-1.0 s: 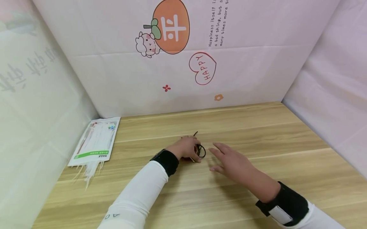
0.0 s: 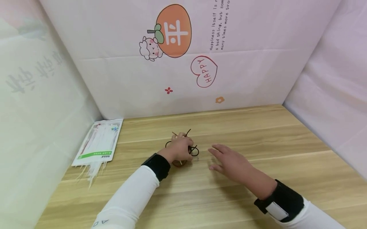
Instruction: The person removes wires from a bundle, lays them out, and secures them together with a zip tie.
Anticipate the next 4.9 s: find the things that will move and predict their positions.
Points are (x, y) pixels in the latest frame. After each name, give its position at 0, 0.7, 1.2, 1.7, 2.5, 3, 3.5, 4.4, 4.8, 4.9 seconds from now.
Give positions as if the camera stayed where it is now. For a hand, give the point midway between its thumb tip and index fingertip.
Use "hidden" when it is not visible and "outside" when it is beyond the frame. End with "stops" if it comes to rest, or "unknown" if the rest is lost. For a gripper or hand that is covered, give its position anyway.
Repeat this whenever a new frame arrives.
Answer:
tangled bundle of colored wires: (188, 153) (180, 167) (173, 172) (170, 169) (169, 169) (163, 174) (163, 171) (156, 171) (150, 174) (150, 173)
black wire: hidden hidden (190, 153) (191, 148) (194, 145) (192, 144) (193, 142) (197, 140) stops
left hand: (196, 156) (191, 160) (197, 157) (186, 160) (184, 157) (183, 157) (179, 155) (168, 157) (165, 159) (164, 158)
right hand: (214, 158) (196, 152) (197, 152) (205, 143) (210, 140) (213, 135) (217, 135) (237, 129) stops

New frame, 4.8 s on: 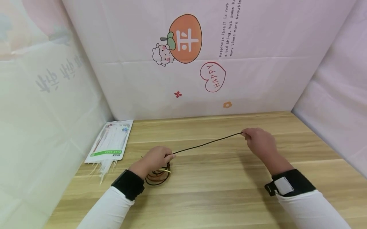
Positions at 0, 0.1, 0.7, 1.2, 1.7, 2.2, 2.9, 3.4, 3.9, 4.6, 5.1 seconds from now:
tangled bundle of colored wires: (159, 173) (159, 172) (158, 167) (156, 170) (158, 170) (158, 173) (158, 171) (157, 170) (155, 172) (153, 176) (150, 174)
black wire: (206, 144) (205, 143) (206, 141) (206, 139) (207, 140) (207, 141) (209, 140) (210, 139) (212, 143) stops
left hand: (174, 159) (173, 159) (173, 154) (170, 158) (173, 158) (171, 164) (166, 161) (168, 161) (163, 167) (167, 164) (159, 164)
right hand: (247, 134) (246, 134) (248, 130) (250, 126) (255, 125) (256, 124) (260, 124) (261, 124) (265, 124) (269, 126) (272, 124)

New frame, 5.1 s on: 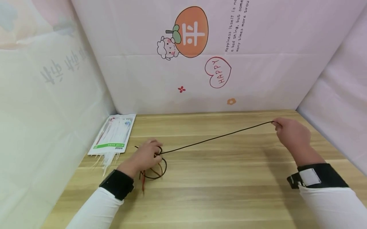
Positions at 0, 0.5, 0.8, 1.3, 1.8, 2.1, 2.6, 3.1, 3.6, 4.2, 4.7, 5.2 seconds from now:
tangled bundle of colored wires: (152, 169) (154, 169) (150, 170) (145, 170) (135, 174) (133, 177) stops
left hand: (162, 159) (165, 156) (159, 159) (157, 158) (154, 155) (152, 150) (145, 153) (146, 142) (145, 139) (149, 141) (150, 142) (142, 139)
right hand: (277, 123) (282, 122) (285, 122) (290, 121) (296, 129) (298, 133) (294, 133) (285, 135) (279, 135) (278, 140) (276, 137) (261, 130)

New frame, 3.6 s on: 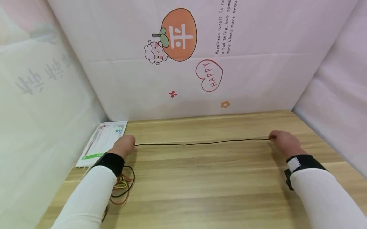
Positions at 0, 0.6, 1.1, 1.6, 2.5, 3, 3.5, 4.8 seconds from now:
tangled bundle of colored wires: (121, 185) (121, 185) (121, 185) (121, 185) (125, 187) (125, 193) (136, 181) (169, 154)
black wire: (202, 144) (204, 146) (204, 146) (198, 152) stops
left hand: (135, 147) (139, 149) (141, 150) (130, 147) (144, 174) (139, 177) (153, 157) (176, 133)
right hand: (275, 139) (274, 144) (271, 140) (254, 135) (220, 174) (218, 172) (204, 166) (186, 189)

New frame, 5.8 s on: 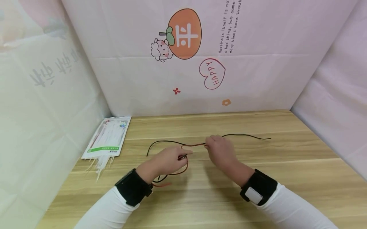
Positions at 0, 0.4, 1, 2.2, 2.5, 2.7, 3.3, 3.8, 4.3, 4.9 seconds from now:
tangled bundle of colored wires: (174, 168) (175, 168) (169, 170) (152, 177) (149, 176) (147, 177) (146, 178) (143, 182) (141, 182) (139, 186)
red wire: (196, 145) (193, 151) (191, 154) (199, 149) (199, 146) (200, 144) (201, 144) (196, 148) stops
left hand: (194, 155) (195, 152) (191, 159) (175, 165) (172, 164) (169, 164) (167, 166) (158, 169) (153, 173) (150, 174)
right hand: (211, 148) (203, 149) (199, 156) (235, 137) (237, 135) (240, 132) (243, 131) (242, 132) (244, 131) (247, 131)

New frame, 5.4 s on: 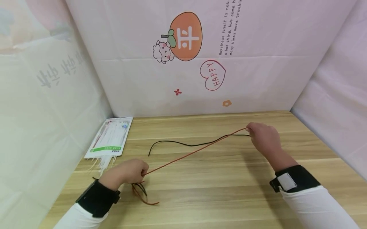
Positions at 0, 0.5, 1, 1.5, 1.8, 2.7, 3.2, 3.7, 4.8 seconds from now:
tangled bundle of colored wires: (138, 188) (135, 188) (128, 188) (125, 188) (121, 191) (163, 190) stops
red wire: (196, 151) (197, 151) (200, 149) (201, 147) (204, 144) (225, 150) (222, 146) (225, 148) (208, 142)
left hand: (146, 178) (142, 179) (137, 176) (136, 168) (131, 164) (124, 151) (173, 163) (177, 169) (148, 146)
right hand: (251, 129) (257, 127) (269, 128) (274, 129) (286, 129) (299, 131) (296, 136) (295, 136) (276, 139)

